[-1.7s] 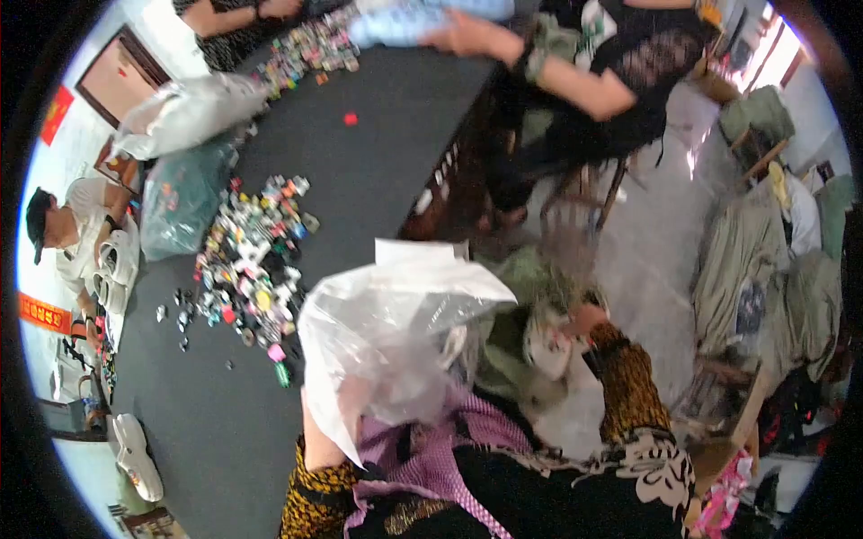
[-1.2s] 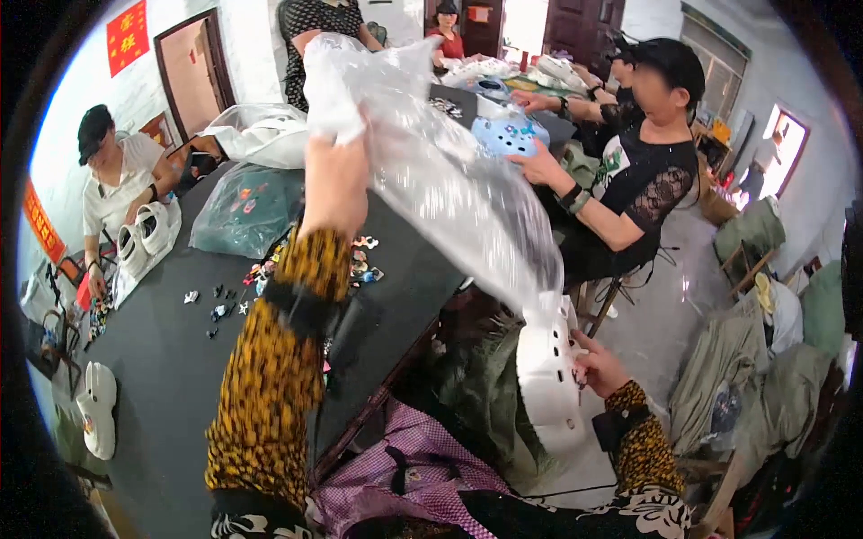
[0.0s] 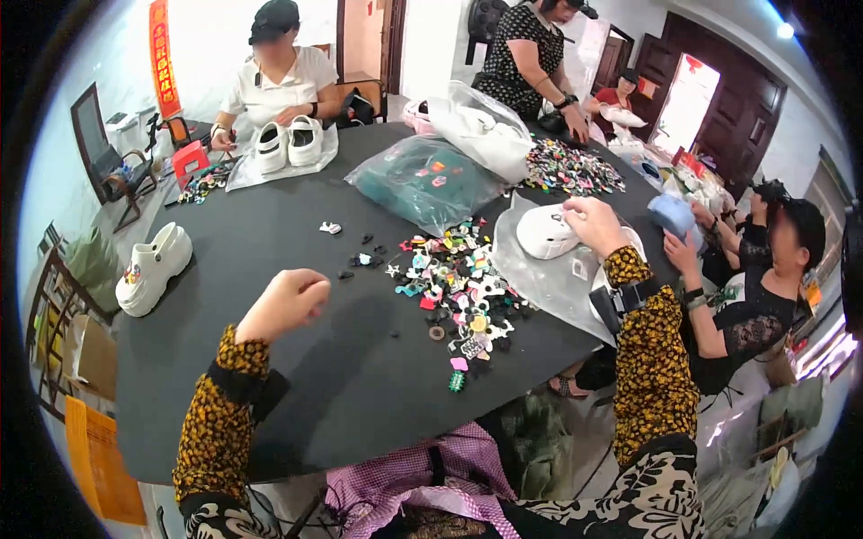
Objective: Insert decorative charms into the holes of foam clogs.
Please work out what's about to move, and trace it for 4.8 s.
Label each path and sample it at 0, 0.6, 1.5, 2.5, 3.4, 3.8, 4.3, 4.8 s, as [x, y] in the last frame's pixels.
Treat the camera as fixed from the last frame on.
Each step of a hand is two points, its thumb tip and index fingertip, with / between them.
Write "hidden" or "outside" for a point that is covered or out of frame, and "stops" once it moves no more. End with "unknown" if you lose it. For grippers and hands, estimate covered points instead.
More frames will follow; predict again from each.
clear plastic bag: [425, 182] [424, 180] [343, 267] [338, 287] [331, 300] [307, 319] [277, 324] [254, 266]
teal clog with fries charm: [418, 191] [413, 188] [334, 292] [331, 313] [322, 339] [382, 370] [445, 334] [362, 285]
teal clog with watermelon charm: [438, 166] [435, 161] [345, 235] [329, 254] [343, 253] [393, 264] [450, 239] [395, 193]
left hand: [325, 286]/[329, 291] [295, 312]/[305, 315] [245, 287]/[242, 276] [227, 280]/[237, 279] [207, 254]/[234, 260] [217, 265]/[223, 264] [187, 266]/[176, 252] [298, 329]/[298, 290]
right hand: [571, 214]/[570, 209] [440, 217]/[446, 200] [353, 271]/[348, 254] [384, 281]/[362, 258] [385, 290]/[377, 268] [448, 317]/[444, 304] [517, 307]/[516, 285] [447, 286]/[453, 261]

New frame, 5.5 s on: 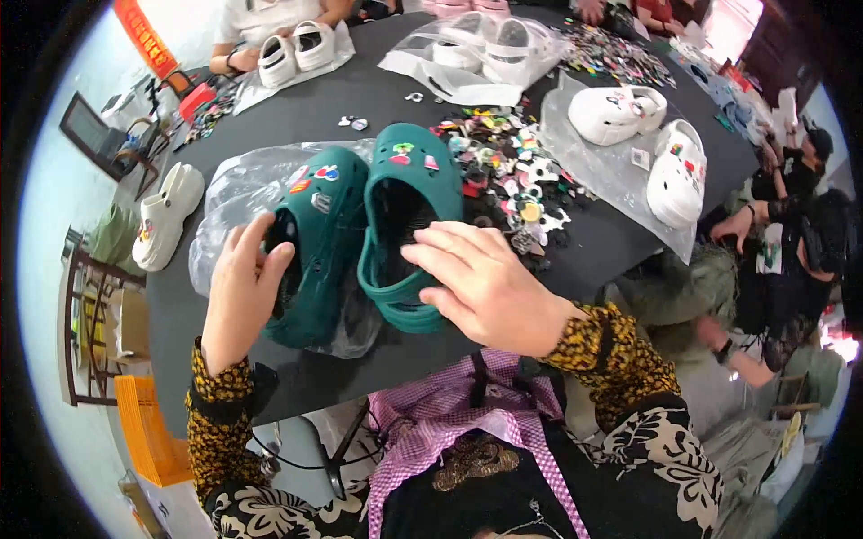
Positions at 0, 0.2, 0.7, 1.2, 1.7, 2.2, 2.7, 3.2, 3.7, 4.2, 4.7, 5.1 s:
teal clog with fries charm: [313, 243] [315, 241] [314, 195] [323, 191] [317, 211] stops
teal clog with watermelon charm: [410, 218] [400, 220] [384, 230] [371, 257] [397, 251] [380, 255] [384, 263] [386, 271] [387, 279] [388, 285] stops
small blue charm: hidden hidden hidden hidden hidden [489, 196] [465, 210] [464, 223] [413, 228] [393, 249] [389, 245] [400, 259]
left hand: [283, 244]/[272, 218] [311, 237]/[293, 211] [311, 241]/[299, 228] [300, 258]/[277, 248] [351, 285]/[337, 261] [386, 288]/[355, 294] [395, 301]/[363, 310] [406, 320]/[376, 323] [417, 336]/[386, 333] [435, 346]/[398, 310] [428, 332]/[407, 316] [430, 338]/[419, 315]
right hand: [428, 301]/[412, 255] [420, 292]/[404, 243] [394, 355]/[370, 330] [553, 180]/[539, 174] [491, 204]/[479, 191] [495, 202]/[494, 189] [474, 221]/[462, 194] [483, 231]/[473, 224] [439, 234]/[423, 223] [425, 250]/[404, 243] [429, 248]/[404, 239] [446, 273]/[411, 264]

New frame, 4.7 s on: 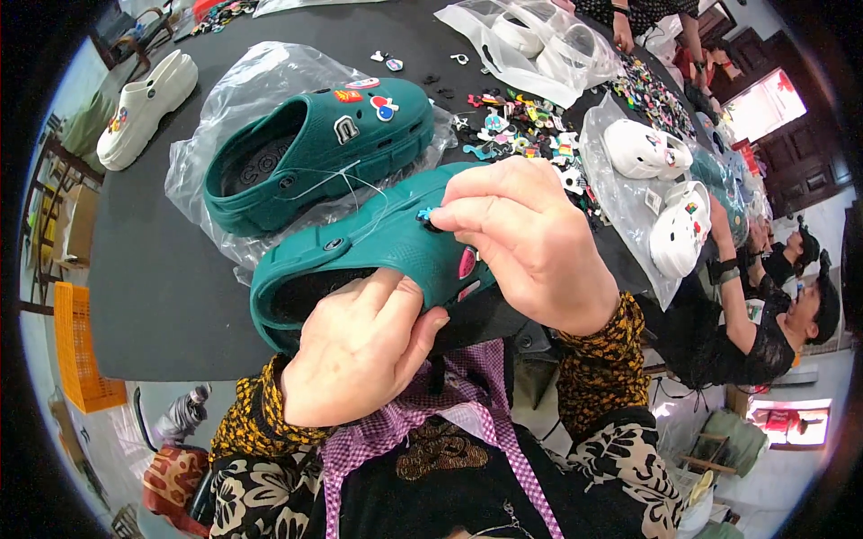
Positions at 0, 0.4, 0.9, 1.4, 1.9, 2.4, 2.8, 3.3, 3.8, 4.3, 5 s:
teal clog with watermelon charm: [380, 253] [382, 254] [384, 256] [380, 256] [381, 248] [382, 245] [384, 248] [392, 257] [384, 269] [382, 263] [399, 242]
small blue charm: [425, 216] [432, 235] [429, 247] [415, 220] [409, 220] [415, 228] [420, 238] [425, 221] [426, 224] [424, 224] [409, 190]
left hand: [434, 324]/[415, 300] [433, 330]/[431, 303] [432, 332]/[435, 306] [428, 319]/[420, 299] [418, 298]/[414, 280] [422, 302]/[401, 299] [427, 302]/[408, 302] [429, 294]/[420, 309] [423, 281]/[436, 271] [427, 272]/[423, 290] [419, 236]/[422, 250]
right hand: [470, 232]/[450, 215] [479, 266]/[450, 247] [483, 286]/[458, 260] [481, 264]/[463, 249] [474, 251]/[469, 246] [478, 252]/[441, 235] [482, 259]/[437, 243] [493, 247]/[488, 245] [464, 234]/[456, 224] [470, 262]/[437, 250] [452, 262]/[429, 234]

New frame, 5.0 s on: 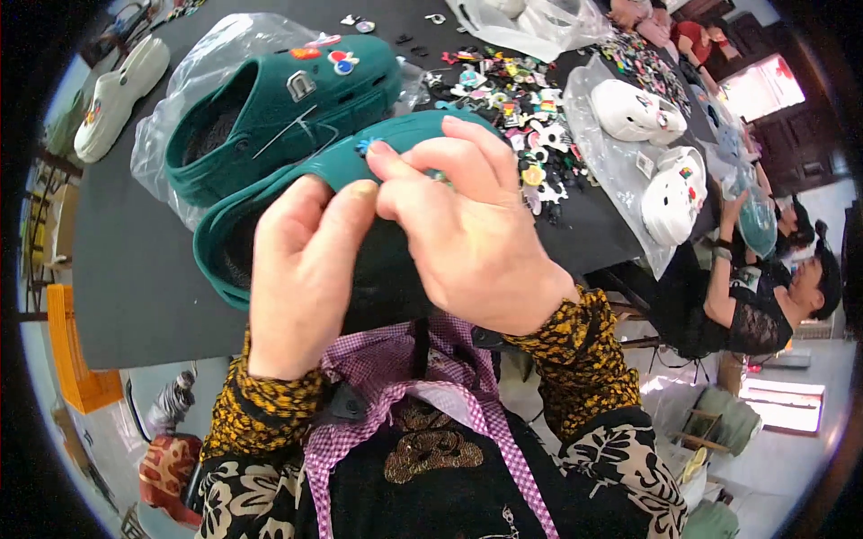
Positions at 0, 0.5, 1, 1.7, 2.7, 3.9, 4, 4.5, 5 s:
teal clog with fries charm: [283, 110] [283, 110] [283, 110] [294, 85] [308, 118] [299, 110] [297, 112] stops
teal clog with watermelon charm: [344, 195] [335, 227] stops
small blue charm: [367, 146] hidden hidden [339, 155] stops
left hand: [367, 189]/[372, 204] [202, 87]/[257, 64] [121, 63]/[157, 26] [265, 127]/[256, 97] [256, 197]/[266, 126] [269, 181]/[269, 128] [268, 182]/[267, 128] [262, 183]/[261, 139] [259, 166]/[251, 165]
right hand: [410, 218]/[377, 184] [499, 175]/[482, 151] [524, 166]/[513, 161] [513, 90]/[510, 87] [458, 95]/[450, 90] [474, 78]/[468, 77] [472, 78]/[465, 77] [480, 85]/[473, 81] [492, 82]/[487, 74]

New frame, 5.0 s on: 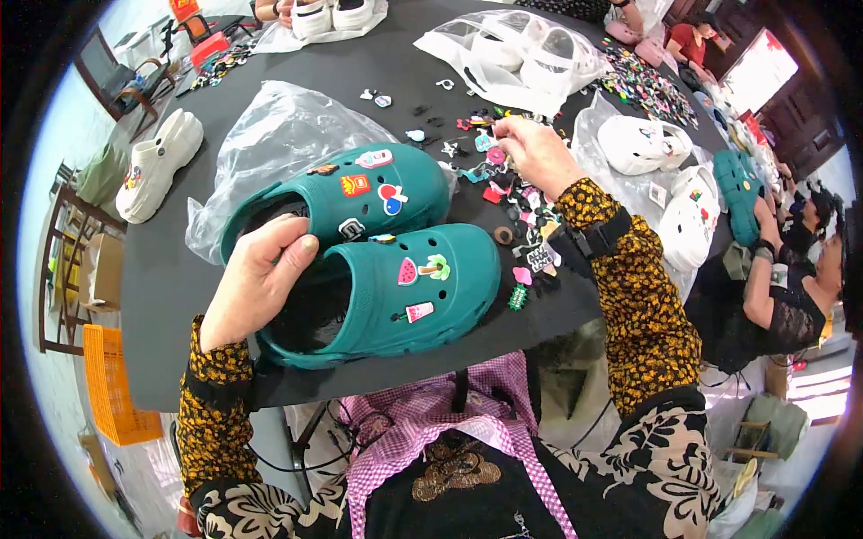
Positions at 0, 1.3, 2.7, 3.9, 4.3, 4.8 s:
teal clog with fries charm: [337, 199] [339, 198] [350, 195] stops
left hand: [314, 245]/[305, 242] [312, 249]/[311, 226] [296, 248]/[297, 221] [280, 241]/[278, 213] [277, 241]/[276, 214] [283, 247]/[278, 219]
right hand: [503, 142]/[499, 135] [470, 155]/[463, 147] [558, 154]/[546, 143] [580, 221]/[576, 216] [578, 217]/[576, 210] [560, 216]/[563, 207]

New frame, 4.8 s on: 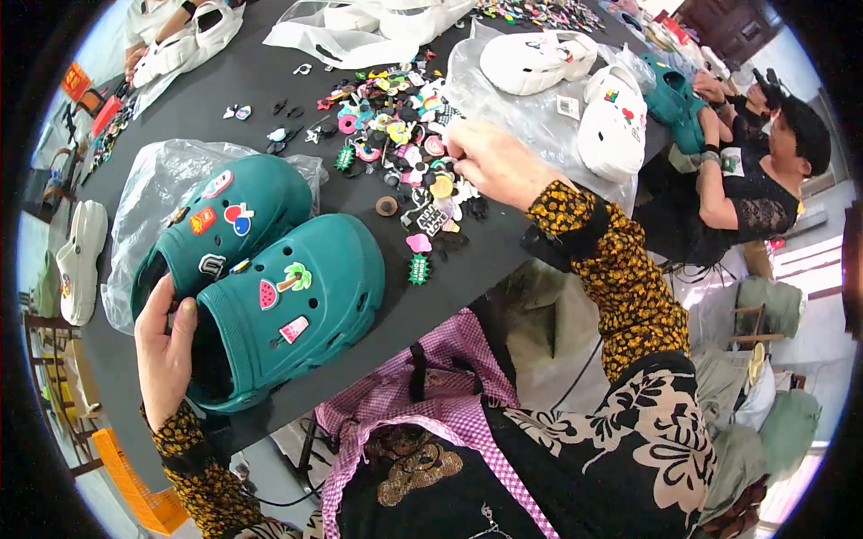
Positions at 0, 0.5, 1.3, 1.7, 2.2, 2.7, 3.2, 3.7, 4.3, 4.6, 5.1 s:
teal clog with fries charm: [222, 226] [223, 224] [198, 248] [192, 259] [182, 268] [183, 268] [178, 273] [176, 281] [182, 272] [148, 277] [205, 214]
teal clog with watermelon charm: [283, 307] [283, 307] [283, 307] [283, 307] [283, 307] [283, 307] [283, 307] [283, 307] [283, 307] [283, 307] [267, 334]
small white charm: [449, 146] [474, 141] [241, 190] [197, 187] [196, 204] [193, 205] [194, 224] [200, 234] [187, 216] hidden hidden
left hand: [183, 302]/[174, 275] [187, 301]/[180, 273] [200, 293]/[196, 284] [202, 298]/[193, 300] [205, 307]/[196, 301] [206, 309]/[200, 296] [207, 315]/[198, 300] [211, 317]/[203, 303] [197, 299]/[195, 284] [167, 310]/[158, 278] [136, 290]/[112, 270]
right hand: [460, 162]/[459, 152] [489, 151]/[481, 136] [269, 179]/[257, 175] [209, 181]/[206, 178] [203, 194]/[200, 191] [206, 183]/[187, 184] [226, 208]/[204, 218] [235, 225]/[221, 237] [212, 202]/[196, 216] [202, 308]/[170, 281] [232, 267]/[222, 241]

